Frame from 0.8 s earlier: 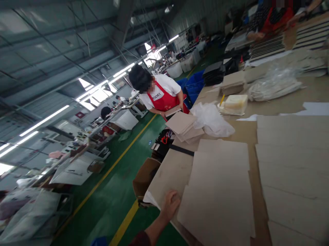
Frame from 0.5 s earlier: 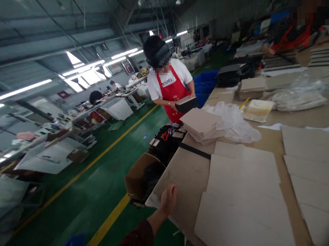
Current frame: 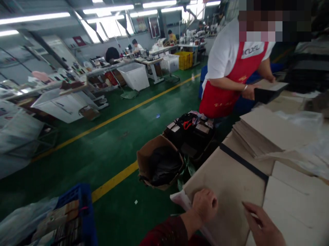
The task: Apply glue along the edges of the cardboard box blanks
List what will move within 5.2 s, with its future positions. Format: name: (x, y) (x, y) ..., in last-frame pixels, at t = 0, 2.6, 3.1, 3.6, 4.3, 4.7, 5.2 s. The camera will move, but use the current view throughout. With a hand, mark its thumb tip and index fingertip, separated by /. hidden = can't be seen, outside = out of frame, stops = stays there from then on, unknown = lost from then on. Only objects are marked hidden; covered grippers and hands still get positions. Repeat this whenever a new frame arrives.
left hand: (216, 203)/(216, 202) (225, 210)/(225, 201) (215, 209)/(217, 198) (213, 207)/(222, 201) (214, 209)/(223, 202) stops

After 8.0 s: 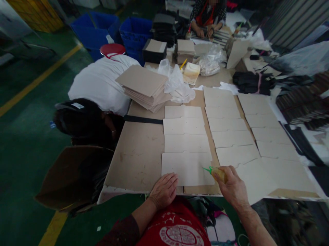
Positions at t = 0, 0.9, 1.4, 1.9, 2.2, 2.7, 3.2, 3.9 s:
glue bottle with green nozzle: (218, 175) (219, 172) (199, 175) (184, 174) (184, 173) (184, 176) (189, 173) (189, 153)
left hand: (175, 189)/(180, 181) (175, 189)/(179, 181) (165, 177)/(168, 167) (163, 173)/(167, 165) (162, 173)/(167, 165) (163, 172)/(167, 165) (162, 172)/(167, 165) (167, 159)/(169, 153)
right hand: (215, 172)/(217, 171) (215, 170)/(219, 169) (197, 174)/(202, 171) (182, 173)/(185, 170) (182, 172)/(184, 169) (181, 174)/(184, 171) (186, 172)/(190, 169) (186, 152)/(191, 149)

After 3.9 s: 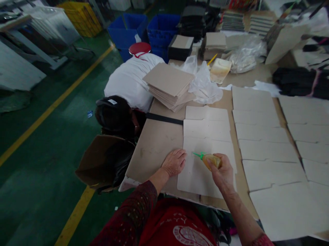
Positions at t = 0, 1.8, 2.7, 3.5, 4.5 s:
glue bottle with green nozzle: (211, 161) (230, 158) (244, 165) (244, 166) (237, 138)
left hand: (184, 161)/(188, 155) (184, 160)/(188, 156) (186, 149)/(191, 144) stops
right hand: (208, 159)/(213, 156) (230, 156)/(236, 158) (241, 162)/(247, 162) (240, 163)/(245, 162) (234, 137)/(240, 136)

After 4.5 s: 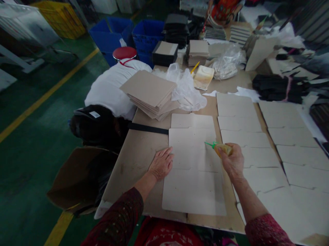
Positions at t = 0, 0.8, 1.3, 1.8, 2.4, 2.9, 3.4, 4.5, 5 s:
glue bottle with green nozzle: (222, 149) (225, 145) (223, 143) (200, 146) (189, 143) (190, 144) hidden (190, 121) (190, 120)
left hand: (171, 161)/(175, 157) (171, 161)/(175, 156) (171, 161)/(175, 156) (172, 153)/(175, 147) (172, 152)/(175, 146) (172, 152)/(175, 147) (171, 144)/(174, 138) (173, 138)/(175, 132) (173, 138)/(175, 132)
right hand: (220, 148)/(225, 146) (222, 144)/(226, 142) (219, 142)/(224, 140) (195, 145)/(200, 142) (186, 142)/(190, 140) (187, 142)/(190, 141) unknown

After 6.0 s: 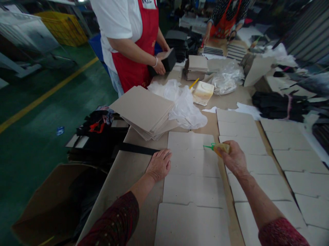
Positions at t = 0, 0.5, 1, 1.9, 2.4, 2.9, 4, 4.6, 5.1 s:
glue bottle with green nozzle: (222, 148) (222, 149) (238, 152) hidden hidden outside outside outside outside
left hand: (169, 162)/(173, 155) (169, 162)/(174, 155) (169, 162)/(173, 155) (169, 162)/(173, 156) (170, 165)/(171, 158) (192, 182)/(194, 172) outside outside outside
right hand: (218, 147)/(223, 145) (220, 148)/(223, 147) (241, 151)/(246, 154) unknown

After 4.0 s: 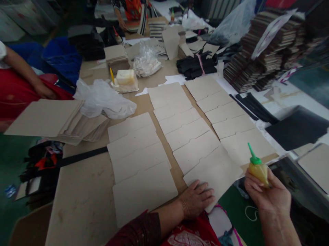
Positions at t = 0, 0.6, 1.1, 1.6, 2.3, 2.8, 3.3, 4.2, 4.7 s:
glue bottle with green nozzle: (259, 172) (250, 172) (241, 193) (227, 206) (221, 206) (220, 199) (217, 202) (242, 194) (249, 181)
left hand: (208, 208)/(214, 199) (200, 197)/(202, 183) (192, 190)/(194, 180) (193, 190)/(194, 180) (193, 190)/(193, 181) (193, 190)/(192, 181) (193, 192)/(192, 182) (193, 192)/(193, 182) (193, 190)/(193, 178)
right hand: (264, 174)/(266, 172) (255, 173)/(258, 173) (240, 190)/(245, 190) (223, 203)/(227, 199) (216, 204)/(220, 199) (215, 198)/(219, 194) (213, 201)/(216, 196) (239, 191)/(246, 191) (246, 178)/(253, 178)

